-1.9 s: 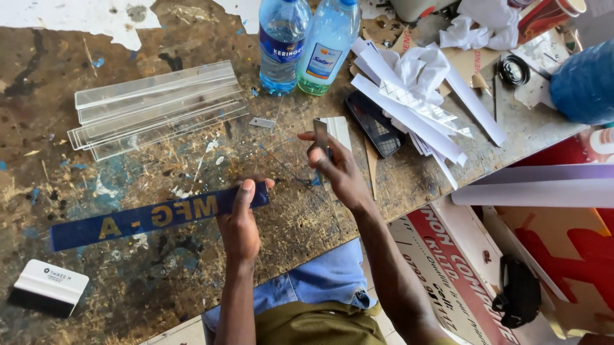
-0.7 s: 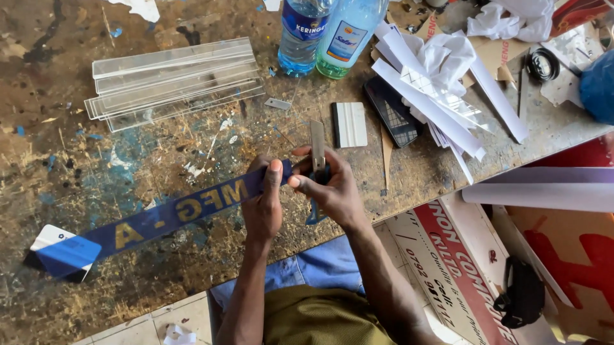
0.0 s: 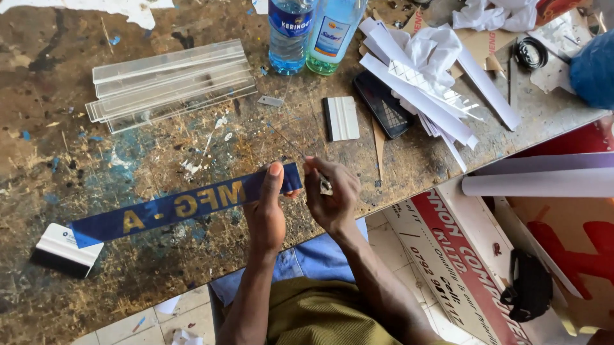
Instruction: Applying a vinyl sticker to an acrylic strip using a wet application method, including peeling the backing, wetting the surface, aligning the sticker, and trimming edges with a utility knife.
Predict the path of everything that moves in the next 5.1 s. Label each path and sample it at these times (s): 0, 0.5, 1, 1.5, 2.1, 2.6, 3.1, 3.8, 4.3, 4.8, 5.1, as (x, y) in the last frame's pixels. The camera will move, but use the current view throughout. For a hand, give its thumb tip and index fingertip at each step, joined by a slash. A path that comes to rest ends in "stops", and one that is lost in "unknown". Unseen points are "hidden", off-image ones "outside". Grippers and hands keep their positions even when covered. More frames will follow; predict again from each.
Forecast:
blue MFG - A acrylic sign strip: (188, 204) (204, 212) (209, 206) (205, 165) (195, 167) (180, 195) (193, 202) (188, 218) (236, 245) stops
blue-handled utility knife: (326, 184) (307, 185) (312, 172) (308, 162) (307, 168) (297, 153) (290, 163) (295, 167) (306, 164) stops
left hand: (275, 169)/(292, 195) (270, 166)/(278, 167) (276, 167)/(287, 160) (265, 146)/(288, 135) (250, 137)/(275, 154) (245, 158)/(266, 147) (276, 166)/(295, 163) (290, 164)/(299, 157) (306, 172)/(311, 163) stops
right hand: (306, 166)/(303, 159) (307, 187)/(287, 152) (298, 156)/(293, 141) (319, 149)/(289, 166) (310, 152)/(290, 173) (281, 163)/(303, 125) (287, 171)/(296, 160) (297, 147)/(294, 144) (306, 140)/(306, 138) stops

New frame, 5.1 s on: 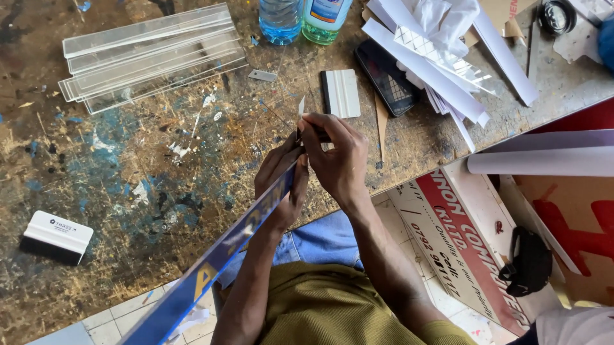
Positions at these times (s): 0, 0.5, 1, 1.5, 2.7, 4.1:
blue MFG - A acrylic sign strip: (230, 241) (235, 251) (228, 248) (190, 240) (149, 216) (142, 172)
blue-handled utility knife: (302, 150) (302, 152) (298, 152) (292, 153) (275, 162) (265, 88)
left hand: (304, 154)/(308, 149) (303, 158)/(308, 153) (297, 158)/(302, 153) (290, 162)/(297, 155) (262, 156)/(280, 152) (209, 121)/(233, 109)
right hand: (304, 122)/(302, 118) (307, 122)/(304, 119) (304, 129)/(299, 122) (303, 127)/(299, 128) (278, 131)/(279, 113) (267, 119)/(271, 94)

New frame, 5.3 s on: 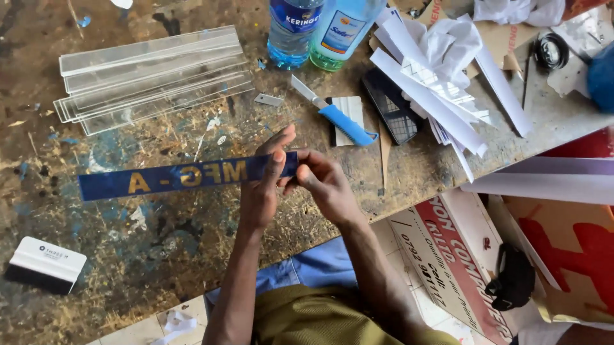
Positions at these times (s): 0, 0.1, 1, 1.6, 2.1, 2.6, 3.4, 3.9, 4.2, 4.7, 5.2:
blue MFG - A acrylic sign strip: (189, 175) (187, 176) (230, 168) (247, 142) (202, 150) (223, 157) (229, 131) (233, 139) (234, 139) (231, 148) (235, 160)
left hand: (277, 151)/(292, 133) (276, 153)/(294, 143) (238, 157)/(265, 132) (205, 188)/(217, 149) (236, 161)/(222, 136) (201, 153)/(190, 136) (257, 148)/(252, 139) (231, 151)/(215, 141) (240, 155)/(218, 139) (242, 153)/(238, 150) (245, 156)/(247, 155)
right hand: (296, 168)/(281, 157) (292, 168)/(279, 163) (339, 166)/(328, 172) (339, 168)/(328, 168) (320, 164)/(318, 166) (305, 164)/(299, 157) (313, 168)/(307, 161) (319, 164)/(313, 159) (316, 165)/(309, 160) (314, 167)/(309, 164) (320, 183)/(306, 170)

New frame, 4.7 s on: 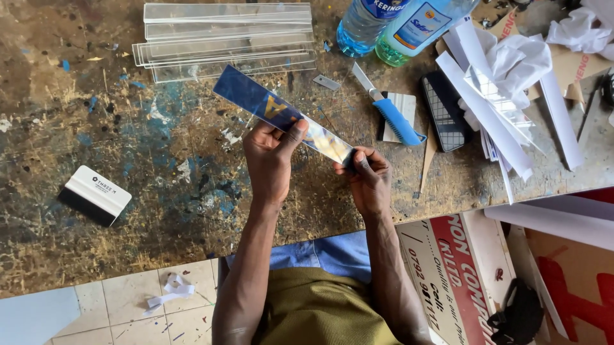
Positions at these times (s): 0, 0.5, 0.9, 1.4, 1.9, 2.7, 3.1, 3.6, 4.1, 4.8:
blue MFG - A acrylic sign strip: (288, 118) (301, 126) (343, 170) (340, 162) (316, 144) (312, 133) (318, 146) (299, 160) (281, 157) (287, 157)
white paper strip: (484, 114) (484, 114) (484, 114) (484, 114) (484, 114) (486, 112) (368, 127) (315, 138) (298, 132) (305, 139)
left hand: (306, 121)/(301, 118) (312, 123)/(312, 123) (353, 171)/(359, 172) (300, 157)/(298, 165) (300, 155)/(302, 132) (292, 130)/(301, 131) (319, 141)/(324, 143) (285, 144)/(279, 141) (263, 138)/(264, 136) (266, 152)/(259, 114)
right hand: (359, 154)/(353, 150) (370, 166)/(357, 152) (349, 158)/(345, 134) (378, 143)/(379, 131) (362, 140)/(365, 134) (474, 113)/(473, 113) (362, 136)/(352, 138) (371, 155)/(365, 145) (381, 154)/(380, 144) (388, 164)/(377, 158)

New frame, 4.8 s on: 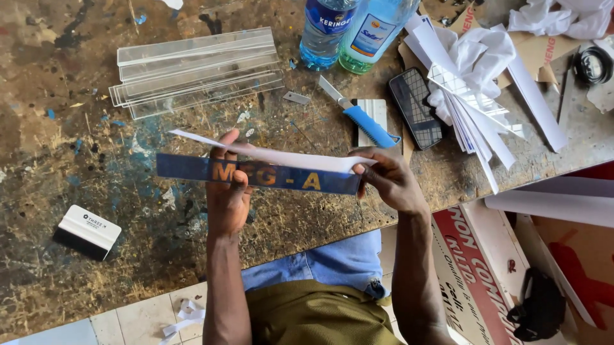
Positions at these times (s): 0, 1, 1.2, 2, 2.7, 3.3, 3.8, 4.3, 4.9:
blue MFG - A acrylic sign strip: (258, 174) (257, 176) (259, 170) (238, 162) (252, 153) (274, 140) (276, 134) (277, 133) (284, 132)
white paper strip: (273, 155) (287, 155) (279, 155) (236, 148) (247, 140) (271, 129) (272, 123) (275, 122) (281, 121)
left hand: (236, 172)/(229, 137) (262, 177)/(283, 180) (263, 169)/(266, 141) (262, 165)/(233, 141) (243, 160)/(231, 143) (244, 156)/(232, 140) (235, 152)/(229, 140) (216, 148)/(199, 140) (227, 144)/(206, 136)
right hand: (357, 169)/(346, 165) (343, 173)/(326, 165) (346, 173)/(326, 167) (337, 142)/(336, 137) (353, 125)/(347, 120) (370, 118)/(364, 115) (370, 116)/(364, 115) (367, 115)/(365, 105) (371, 118)/(366, 114)

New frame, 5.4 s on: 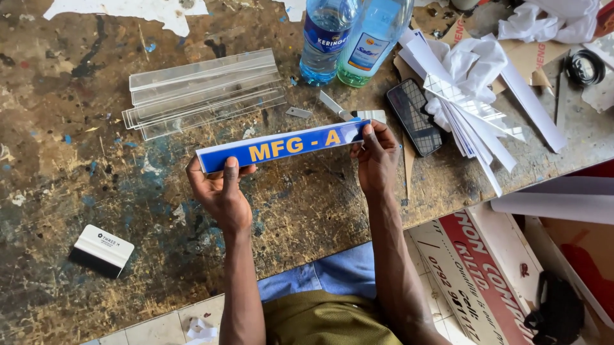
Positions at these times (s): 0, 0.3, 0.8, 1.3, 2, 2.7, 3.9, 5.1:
blue MFG - A acrylic sign strip: (286, 146) (285, 148) (287, 157) (287, 162) (271, 163) (266, 163) (231, 186) (255, 197)
white paper strip: (283, 135) (282, 137) (283, 147) (283, 152) (267, 152) (262, 153) (294, 124) (301, 116)
left hand: (230, 159)/(208, 152) (229, 162)/(205, 154) (233, 172)/(213, 154) (234, 186)/(234, 168) (207, 187)/(214, 166) (200, 187)/(213, 171) (177, 168)/(187, 149) (196, 181)/(230, 164)
right hand: (368, 126)/(364, 124) (368, 128)/(364, 126) (368, 132)/(363, 130) (368, 133)/(364, 133) (354, 132)/(349, 131) (351, 135)/(347, 137) (368, 150)/(368, 152) (344, 147)/(341, 144)

